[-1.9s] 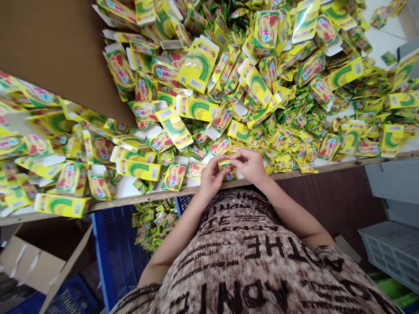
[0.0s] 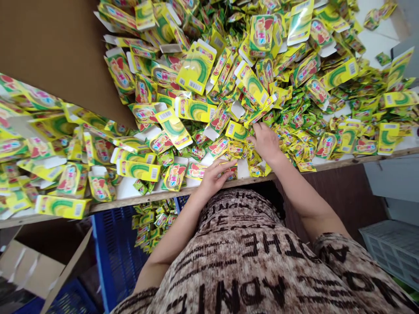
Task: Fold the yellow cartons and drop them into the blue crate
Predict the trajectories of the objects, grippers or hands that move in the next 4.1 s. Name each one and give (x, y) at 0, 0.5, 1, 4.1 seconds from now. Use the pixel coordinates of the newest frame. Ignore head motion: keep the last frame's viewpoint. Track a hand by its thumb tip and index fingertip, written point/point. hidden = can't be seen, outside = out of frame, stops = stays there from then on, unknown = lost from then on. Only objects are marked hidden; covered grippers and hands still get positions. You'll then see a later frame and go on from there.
yellow carton: (228, 170) (194, 209) hidden hidden
left hand: (233, 174)/(235, 161) (200, 204)/(205, 196) (190, 219)/(190, 221) unknown
right hand: (250, 136)/(251, 128) (262, 164)/(261, 156) (246, 168)/(244, 163) unknown

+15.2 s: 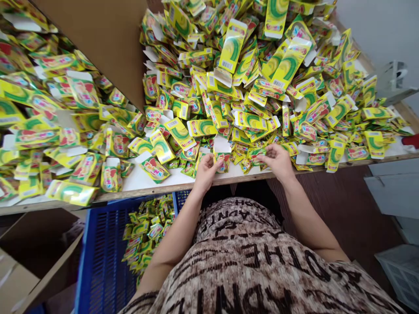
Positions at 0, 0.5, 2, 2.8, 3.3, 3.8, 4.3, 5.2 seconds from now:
yellow carton: (222, 161) (222, 164) (224, 167) (226, 163) (224, 166) (168, 201) (159, 200) hidden
bunch of small yellow-green sachets: (257, 158) (238, 166) hidden hidden hidden hidden hidden hidden
bunch of small yellow-green sachets: hidden hidden hidden hidden hidden hidden (214, 152) (213, 163)
left hand: (224, 162)/(220, 160) (226, 164)/(222, 162) (222, 163)/(230, 159) (225, 157)/(224, 151) (228, 168)/(227, 161) (169, 190)/(168, 187) (168, 201)/(162, 193) (205, 155)/(216, 153)
right hand: (252, 158)/(259, 155) (236, 172)/(240, 168) (231, 160)/(228, 161) (227, 157)/(226, 155) (231, 163)/(227, 161) (218, 147)/(210, 143) (219, 153)/(217, 154) (231, 166)/(232, 157)

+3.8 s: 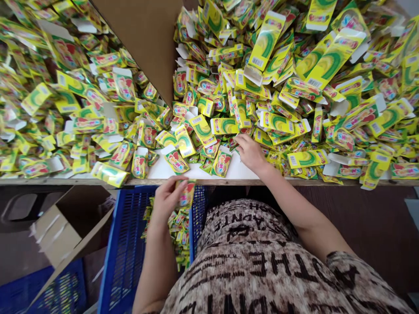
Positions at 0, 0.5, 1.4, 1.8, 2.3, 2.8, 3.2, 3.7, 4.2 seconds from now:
yellow carton: (222, 162) (222, 162) (222, 162) (222, 162) (222, 162) (229, 160) (242, 167) stops
bunch of small yellow-green sachets: hidden (234, 151) (233, 163) (244, 164) (249, 168) (262, 157) (255, 155) (244, 157) hidden
left hand: (189, 184)/(188, 180) (188, 193)/(182, 185) (226, 154)/(237, 152) (237, 156)/(247, 153) (249, 171)/(247, 154) (234, 164)/(229, 167) (246, 167)/(245, 167) (246, 170)/(245, 165) (239, 166)/(242, 160)
right hand: (238, 147)/(231, 141) (239, 153)/(237, 154) (249, 167)/(251, 158) (246, 163)/(248, 159) (248, 168)/(248, 165) (258, 159)/(261, 154) (253, 159)/(249, 152) (242, 164)/(242, 166) (248, 165)/(245, 163)

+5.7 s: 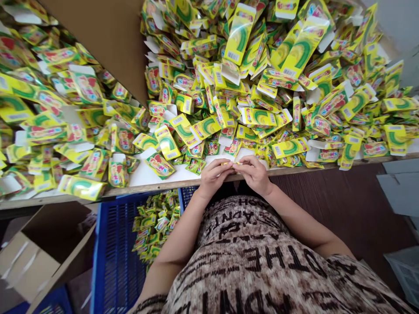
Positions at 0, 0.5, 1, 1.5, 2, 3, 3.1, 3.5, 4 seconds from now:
yellow carton: (232, 167) (150, 216) hidden hidden hidden hidden hidden hidden hidden
yellow carton: hidden hidden hidden hidden hidden (217, 165) (219, 165) (227, 165) (230, 165)
bunch of small yellow-green sachets: hidden hidden (239, 161) (233, 162) (234, 161) (245, 159) (239, 164) (246, 150) (232, 159)
left hand: (232, 171)/(234, 165) (156, 201)/(155, 200) (211, 163)/(201, 167) (230, 170)/(225, 162) (234, 167)/(227, 165) (212, 174)/(212, 162) (217, 170)/(219, 155) (235, 165)/(229, 160) (234, 170)/(232, 162)
right hand: (240, 170)/(234, 167) (259, 157)/(255, 146) (235, 164)/(243, 156) (234, 162)/(239, 157) (236, 162)/(244, 161) (242, 162)/(242, 156) (238, 168)/(236, 162) (247, 157)/(244, 148) (232, 170)/(230, 167)

